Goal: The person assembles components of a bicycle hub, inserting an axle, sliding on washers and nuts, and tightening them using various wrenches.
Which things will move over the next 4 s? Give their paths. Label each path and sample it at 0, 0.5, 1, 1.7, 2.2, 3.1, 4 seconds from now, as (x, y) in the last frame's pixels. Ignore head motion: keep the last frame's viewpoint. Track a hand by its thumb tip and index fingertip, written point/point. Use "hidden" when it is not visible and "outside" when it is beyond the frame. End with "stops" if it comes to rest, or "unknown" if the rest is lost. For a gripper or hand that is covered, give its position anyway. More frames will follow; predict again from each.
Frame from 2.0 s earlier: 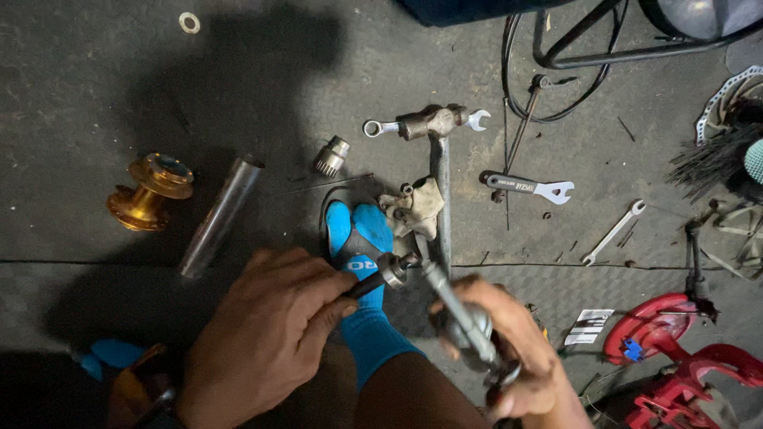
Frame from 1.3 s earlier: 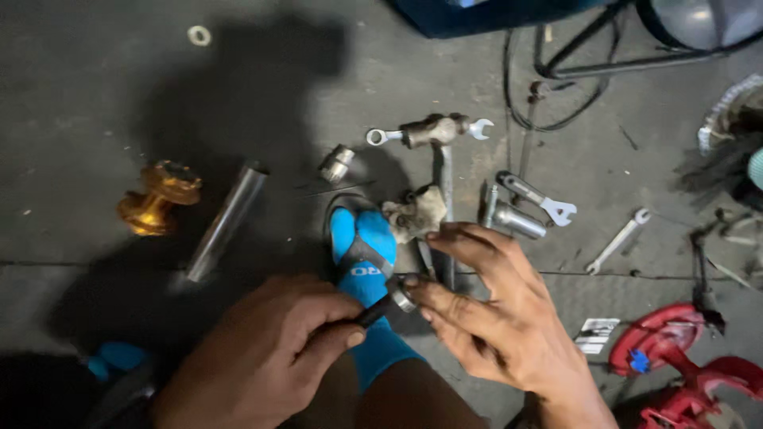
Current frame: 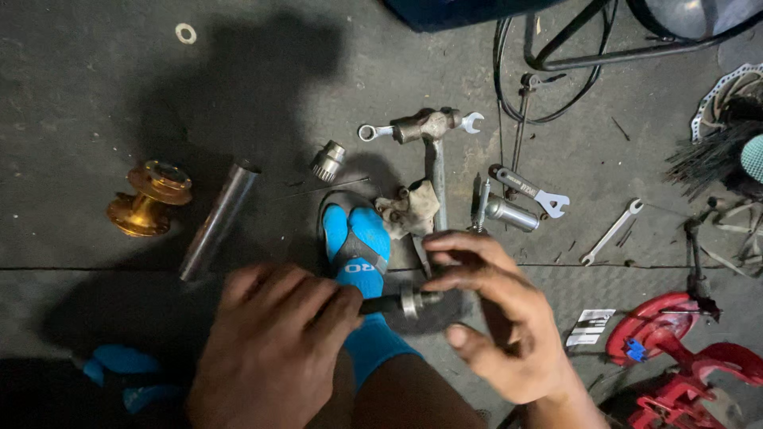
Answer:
black axle with bearing: (379, 305) (369, 315) (372, 306) (346, 298) (324, 278) (334, 280) (367, 316)
left hand: (356, 324)/(353, 300) (350, 344)/(354, 351) (354, 326)/(347, 301) (327, 333)/(329, 343) (312, 304)/(318, 308) (323, 304)/(328, 298) (349, 343)/(347, 330)
right hand: (449, 342)/(430, 291) (439, 324)/(415, 291) (436, 319)/(420, 294) (441, 249)/(443, 218) (432, 234)/(432, 213) (419, 235)/(421, 216) (448, 294)/(449, 266)

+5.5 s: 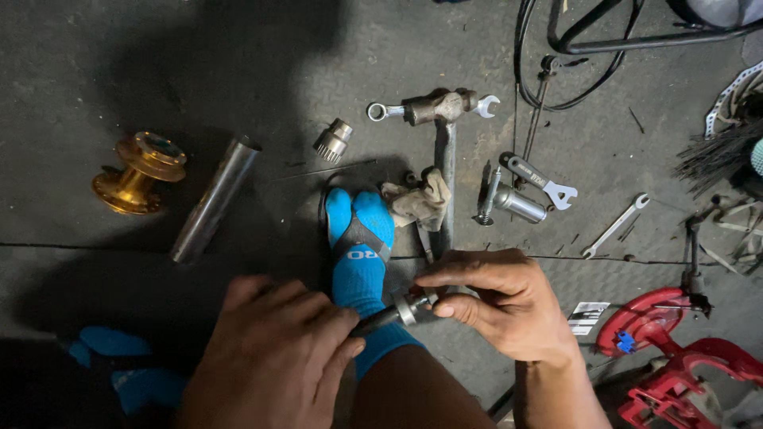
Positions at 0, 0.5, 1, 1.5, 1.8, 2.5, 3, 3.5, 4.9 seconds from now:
black axle with bearing: (374, 322) (380, 322) (381, 325) (374, 321) (374, 318) (363, 312) (362, 306) (363, 307) (340, 302)
small silver hex nut: (432, 298) (436, 304) (436, 310) (427, 300) (428, 300) (412, 293) (410, 291) (409, 289) (387, 289)
left hand: (355, 350)/(346, 332) (363, 355)/(347, 332) (363, 356)/(351, 325) (349, 353)/(338, 333) (351, 346)/(345, 328) (339, 345)/(329, 329) (345, 327)/(338, 308) (346, 328)/(336, 311) (323, 323)/(324, 295)
right hand: (437, 309)/(427, 281) (434, 290)/(458, 304) (438, 296)/(458, 305) (452, 291)/(455, 305) (445, 283)/(447, 305) (429, 289)/(423, 284) (418, 278)/(434, 305) (425, 279)/(427, 296) (386, 271)/(405, 289)

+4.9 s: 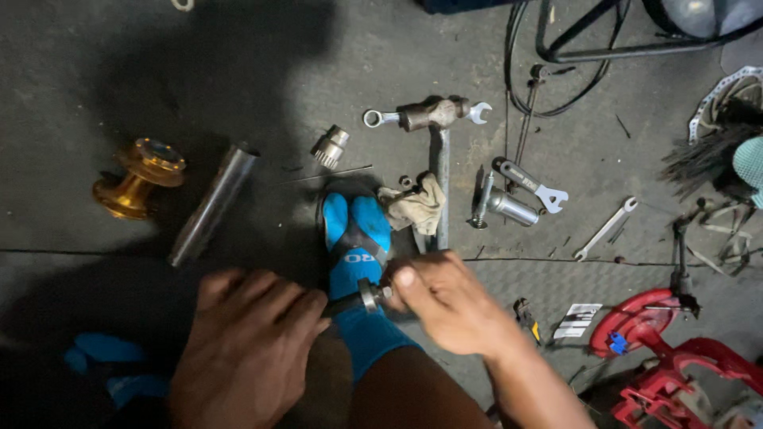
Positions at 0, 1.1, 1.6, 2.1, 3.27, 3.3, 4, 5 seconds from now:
black axle with bearing: (341, 305) (358, 294) (361, 290) (362, 288) (356, 308) (356, 309) (257, 239) (272, 272)
small silver hex nut: (386, 292) (399, 287) (401, 283) (402, 279) hidden hidden (240, 194) (278, 215)
left hand: (325, 325)/(325, 298) (339, 316)/(331, 292) (346, 311)/(340, 283) (344, 309)/(335, 287) (348, 324)/(336, 303) (354, 329)/(339, 304) (261, 236)/(264, 225) (283, 263)/(274, 275)
right hand: (385, 274)/(403, 292) (413, 290)/(419, 279) (408, 262)/(431, 291) (422, 266)/(436, 278) (385, 297)/(409, 308) (383, 300)/(410, 309) (441, 237)/(441, 209) (329, 250)/(321, 206)

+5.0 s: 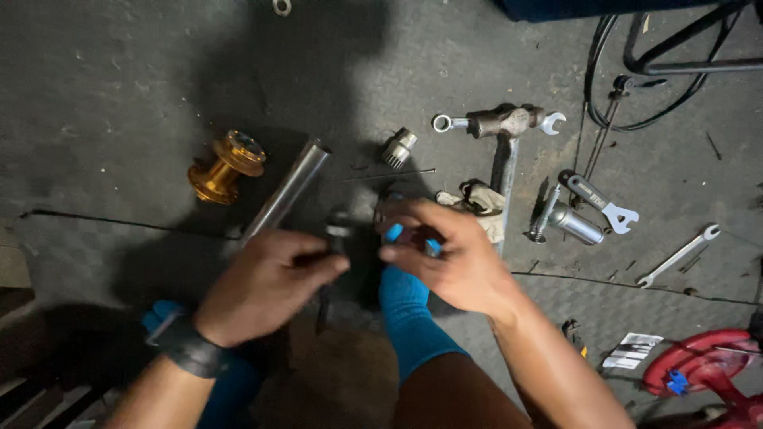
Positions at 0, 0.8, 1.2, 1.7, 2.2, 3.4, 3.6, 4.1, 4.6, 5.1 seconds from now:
black axle with bearing: (330, 272) (367, 281) (371, 285) (443, 225) (431, 263) (410, 247) (412, 248) (422, 250) (399, 240) (356, 236)
gold bicycle hub shell: (227, 168) (227, 168) (227, 168) (246, 159) (309, 227) (384, 247) (387, 248) (398, 254) (389, 258) (357, 250)
black axle end cap: (403, 236) (396, 268) (398, 270) (517, 217) (541, 272) (426, 248) (427, 249) (436, 246) (405, 230) (360, 231)
left hand: (341, 264)/(331, 274) (366, 298)/(348, 299) (374, 303)/(356, 294) (243, 179)/(235, 163) (316, 229)/(318, 194) (361, 260)/(371, 217) (367, 258)/(375, 224) (394, 279)/(380, 247) (398, 283)/(393, 251) (380, 258)/(342, 210)
right hand: (386, 257)/(383, 213) (391, 283)/(392, 257) (397, 280)/(397, 259) (511, 221)/(506, 207) (535, 277)/(552, 249) (435, 270)/(436, 244) (433, 268)/(439, 244) (439, 258)/(445, 231) (461, 253)/(462, 223) (501, 208)/(520, 191)

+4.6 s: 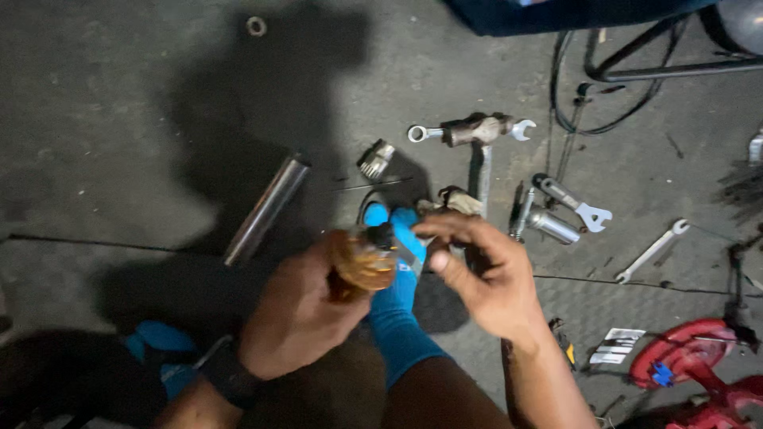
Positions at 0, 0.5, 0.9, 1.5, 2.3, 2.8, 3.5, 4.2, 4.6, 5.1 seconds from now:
black axle with bearing: (376, 245) (333, 243) (345, 248) (366, 259) (360, 260) (390, 273) (397, 281) (400, 285) (396, 283) (399, 278)
gold bicycle hub shell: (360, 262) (325, 256) (334, 258) (349, 266) (342, 268) (370, 279) (376, 285) (381, 285) stops
black axle end cap: (380, 236) (336, 239) (350, 245) (374, 257) (368, 259) (400, 272) (409, 281) (411, 285) (406, 283) (408, 277)
left hand: (376, 287)/(370, 256) (357, 264)/(318, 219) (358, 263)/(337, 224) (377, 273)/(357, 230) (360, 278)/(342, 225) (373, 281)/(362, 246) (373, 288)/(370, 253) (382, 293)/(374, 251) (371, 289)/(369, 249) (379, 287)/(370, 250)
right hand: (437, 255)/(437, 226) (480, 210)/(497, 193) (471, 199)/(484, 187) (474, 204)/(486, 190) (445, 228)/(446, 195) (420, 287)/(420, 260) (429, 285)/(440, 266) (434, 273)/(462, 293) (439, 290)/(444, 273) (449, 242)/(469, 270)

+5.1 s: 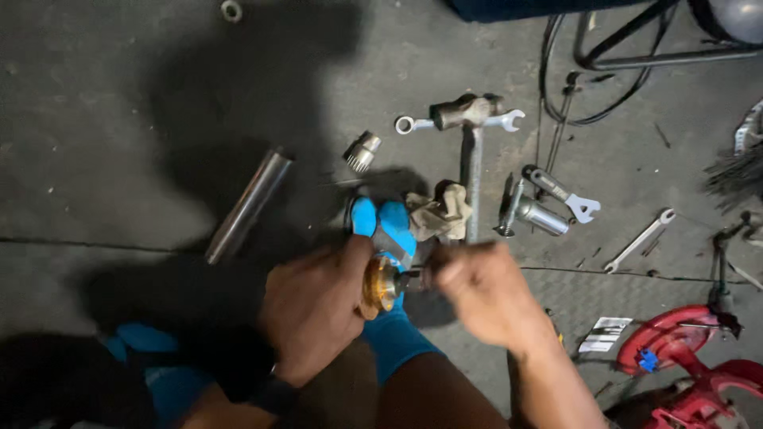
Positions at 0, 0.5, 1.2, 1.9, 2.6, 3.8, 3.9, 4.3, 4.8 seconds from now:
gold bicycle hub shell: (376, 286) (349, 258) (338, 244) (363, 243) (372, 310) (387, 264) (386, 277) (355, 273) (381, 243)
ball-peen hammer: (473, 138) (499, 160) (536, 403) (538, 390) (507, 333) (542, 354) (717, 389) (499, 288) hidden
black axle end cap: (402, 280) (370, 257) (358, 241) (384, 241) hidden (409, 263) (398, 273) (400, 256) (403, 237)
dark metal sleeve nut: (417, 278) (387, 258) (373, 240) (399, 242) hidden (425, 265) (413, 274) (418, 257) (423, 238)
left hand: (372, 290)/(364, 253) (374, 267)/(358, 219) (364, 256)/(340, 211) (393, 257)/(367, 204) (413, 319)/(386, 268) (403, 268)/(387, 230) (406, 274)/(383, 228) (387, 257)/(361, 210) (405, 246)/(381, 196)
right hand: (442, 244)/(461, 272) (482, 206)/(482, 195) (505, 306)/(499, 291) (506, 314)/(496, 311) (515, 307)/(502, 296) (528, 357)/(513, 325) (528, 327)/(516, 305) (526, 312)/(523, 321) (549, 315)/(540, 331)

